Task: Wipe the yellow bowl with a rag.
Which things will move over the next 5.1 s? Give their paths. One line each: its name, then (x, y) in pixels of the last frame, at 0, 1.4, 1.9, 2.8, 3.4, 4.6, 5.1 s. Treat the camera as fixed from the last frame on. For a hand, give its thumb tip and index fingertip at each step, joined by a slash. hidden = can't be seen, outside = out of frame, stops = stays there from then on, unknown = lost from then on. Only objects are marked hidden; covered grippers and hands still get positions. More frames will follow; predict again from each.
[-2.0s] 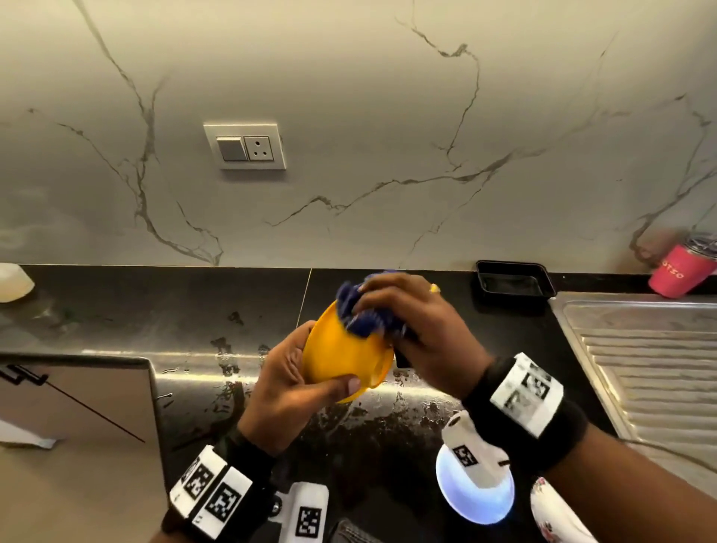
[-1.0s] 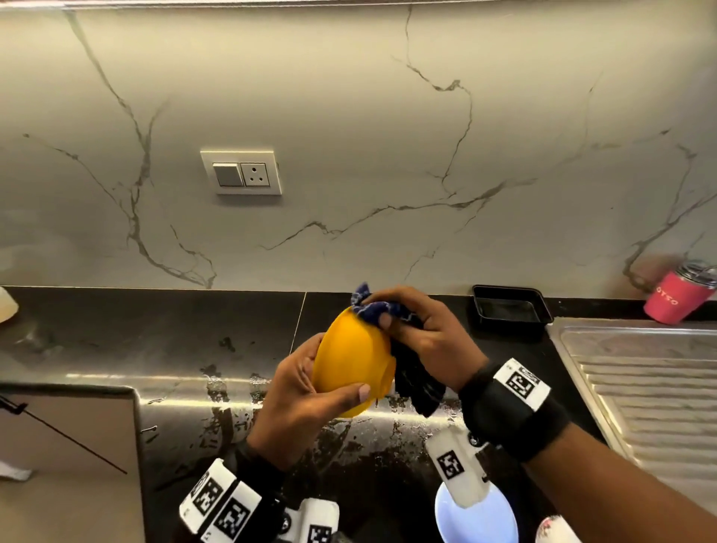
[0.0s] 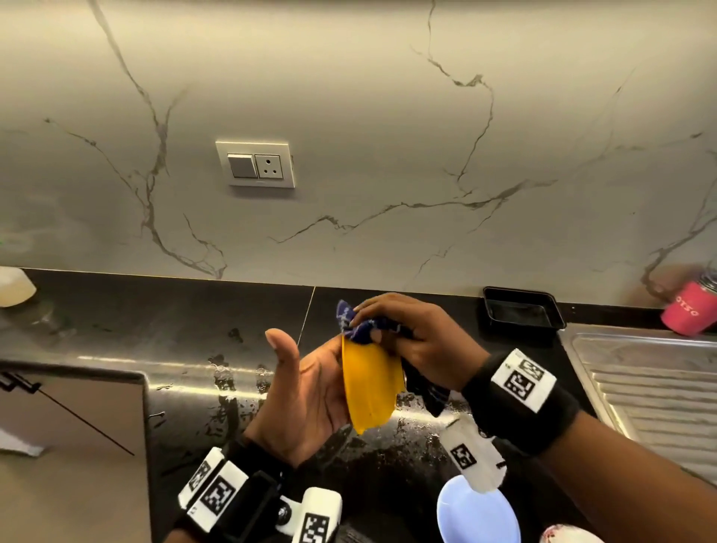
yellow bowl: (371, 381) (381, 339) (360, 318) (334, 303) (360, 322) (373, 339) (369, 357)
dark blue checked rag: (381, 334) (407, 300) (418, 311) (369, 311) (411, 322) (445, 367) (383, 317)
left hand: (289, 327)/(371, 318) (370, 342)/(371, 320) (317, 316)/(338, 289) (308, 283)/(349, 293) (319, 309)/(358, 304) (324, 311)/(354, 310) (341, 303)/(371, 305)
right hand: (377, 334)/(357, 324) (399, 297)/(383, 283) (407, 278)/(392, 262) (381, 345)/(355, 337) (410, 358)/(397, 326) (429, 329)/(417, 312) (396, 350)/(379, 343)

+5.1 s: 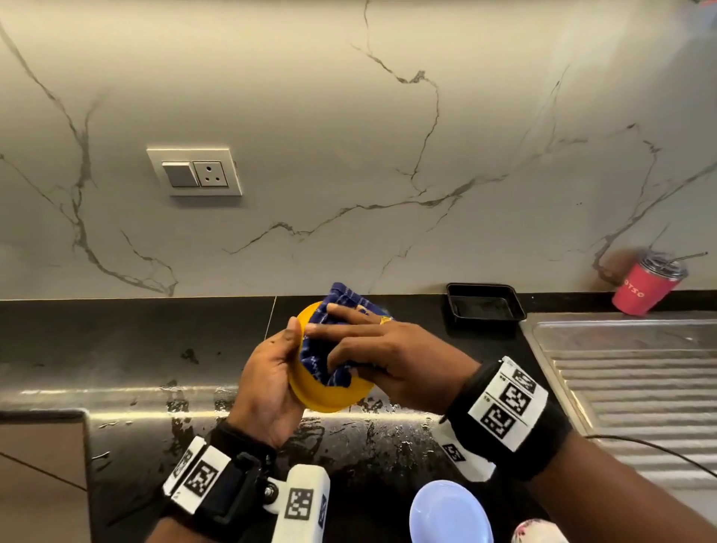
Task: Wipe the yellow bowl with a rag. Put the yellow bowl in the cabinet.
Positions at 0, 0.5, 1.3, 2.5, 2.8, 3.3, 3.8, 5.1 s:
yellow bowl: (325, 375) (328, 346) (338, 371) (332, 379) (315, 338) (309, 338) (350, 364) (366, 354)
dark blue checked rag: (334, 334) (404, 389) (332, 313) (353, 334) (382, 363) (401, 435) (419, 389) (478, 303)
left hand: (290, 320)/(325, 318) (287, 322)/(313, 311) (293, 318)/(340, 312) (298, 321)/(333, 320) (257, 318)/(300, 311) (259, 330)/(285, 314) (335, 423)/(345, 415) (377, 390)/(370, 383)
right hand: (349, 367)/(331, 362) (389, 333)/(377, 328) (343, 334)/(324, 324) (353, 331)/(338, 322) (370, 320)/(357, 298) (383, 398)/(370, 374) (404, 375)/(402, 347) (481, 290)/(484, 295)

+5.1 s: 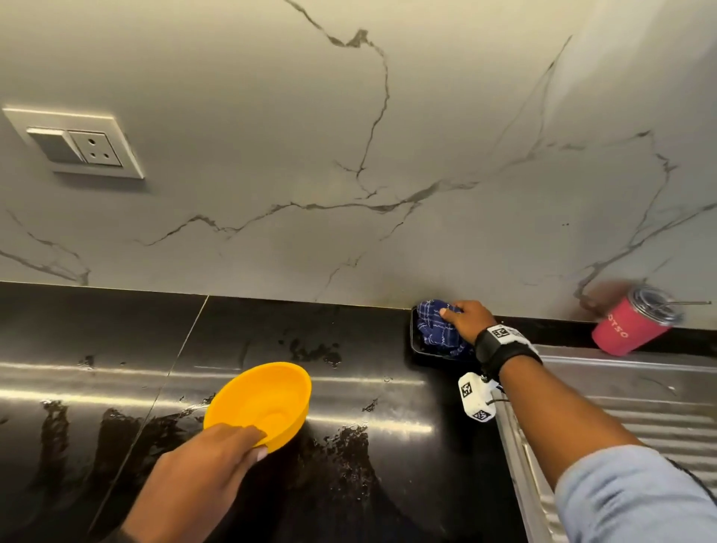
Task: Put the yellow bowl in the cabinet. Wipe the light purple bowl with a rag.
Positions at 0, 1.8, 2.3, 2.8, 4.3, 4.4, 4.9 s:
yellow bowl: (260, 405) hidden outside stops
light purple bowl: hidden hidden hidden outside (353, 442) (340, 432) (287, 416)

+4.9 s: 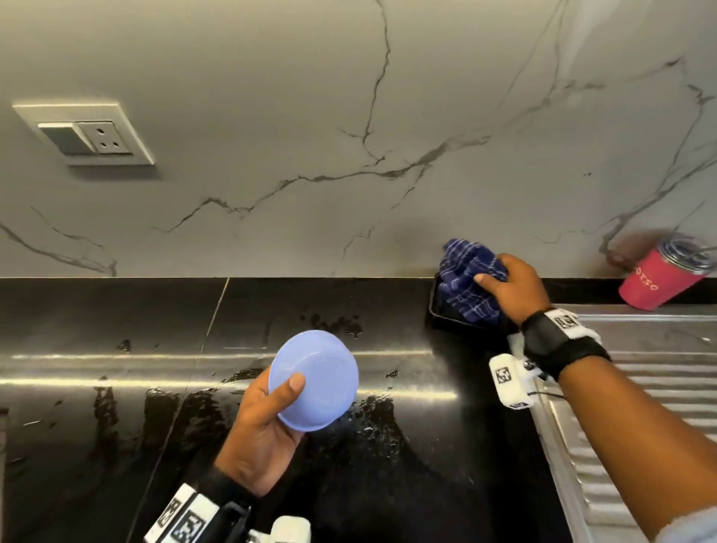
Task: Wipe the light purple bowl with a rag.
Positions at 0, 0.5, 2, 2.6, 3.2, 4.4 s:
dark blue checked rag: (468, 282) (340, 409) (86, 416) (233, 471) (121, 427) (106, 415)
light purple bowl: (314, 380) (260, 412) (102, 481) (162, 439) (123, 518) (137, 464)
left hand: (313, 382)/(316, 352) (275, 457)/(270, 380) (154, 515)/(165, 445) (191, 516)/(206, 449) outside/(184, 366) (18, 369)/(182, 346)
right hand: (477, 278)/(481, 272) (341, 378)/(332, 330) (143, 468)/(81, 451) (232, 398)/(187, 371) (163, 473)/(109, 464) (154, 445)/(114, 429)

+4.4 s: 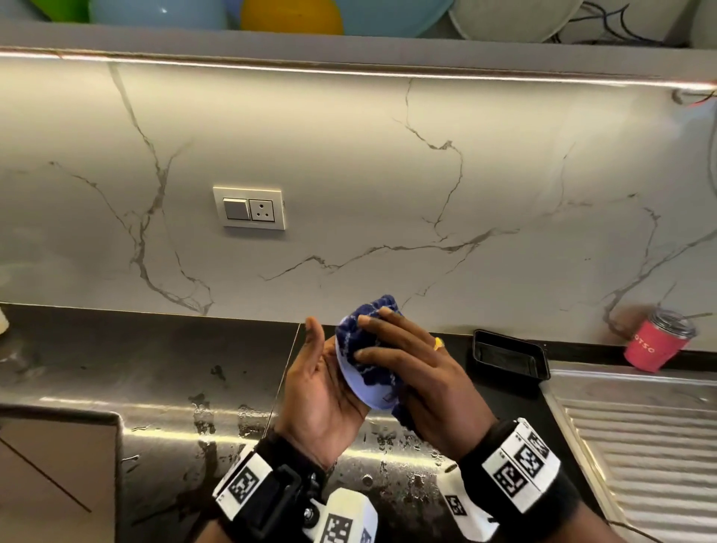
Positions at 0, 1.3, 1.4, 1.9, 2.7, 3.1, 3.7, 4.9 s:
dark blue checked rag: (370, 339) (420, 385) (435, 388) (426, 356) (391, 330) (395, 325) (428, 397) (419, 378)
light purple bowl: (365, 381) (380, 372) (386, 356) (374, 332) (353, 320) (362, 327) (375, 337) (369, 335)
left hand: (306, 319)/(376, 322) (378, 322)/(404, 322) (364, 310)/(397, 312) (324, 296)/(381, 299) (294, 292)/(374, 302) (339, 302)/(407, 314) (344, 306)/(386, 304) (333, 311)/(363, 301)
right hand: (388, 362)/(360, 355) (407, 343)/(384, 318) (424, 331)/(401, 306) (422, 321)/(405, 291) (410, 379)/(372, 353) (383, 370)/(356, 331) (432, 336)/(423, 299) (426, 333)/(416, 296)

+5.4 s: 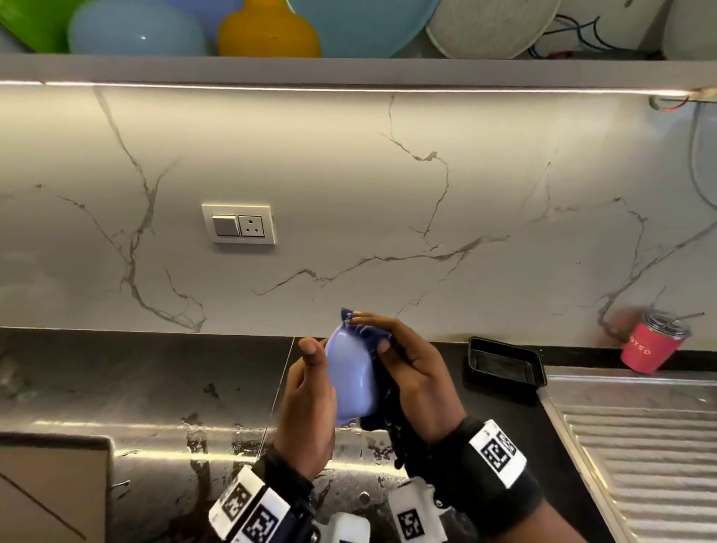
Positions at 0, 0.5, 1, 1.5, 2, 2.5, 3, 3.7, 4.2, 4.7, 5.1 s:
dark blue checked rag: (387, 392) (350, 346) (402, 392) (373, 364) (407, 424) (356, 360) (417, 432) (419, 473) (426, 438) (352, 391) (368, 454)
light purple bowl: (350, 373) (347, 397) (366, 368) (338, 356) (358, 394) (317, 360) (349, 376) (390, 395) (353, 404) (337, 417) (343, 367)
left hand: (303, 333)/(349, 351) (309, 345)/(363, 350) (324, 339)/(372, 333) (305, 331)/(383, 351) (321, 358)/(365, 359) (297, 342)/(356, 349) (301, 340)/(340, 334) (403, 452)/(344, 341) (358, 448)/(328, 359) (346, 393)/(357, 362) (347, 369)/(348, 333)
right hand: (381, 344)/(359, 325) (356, 369)/(333, 349) (405, 346)/(385, 321) (368, 423)/(343, 413) (402, 370)/(383, 346) (350, 429)/(327, 424) (428, 399)/(412, 378) (419, 403)/(412, 388) (437, 382)/(409, 393) (356, 425)/(338, 375) (367, 398)/(336, 400)

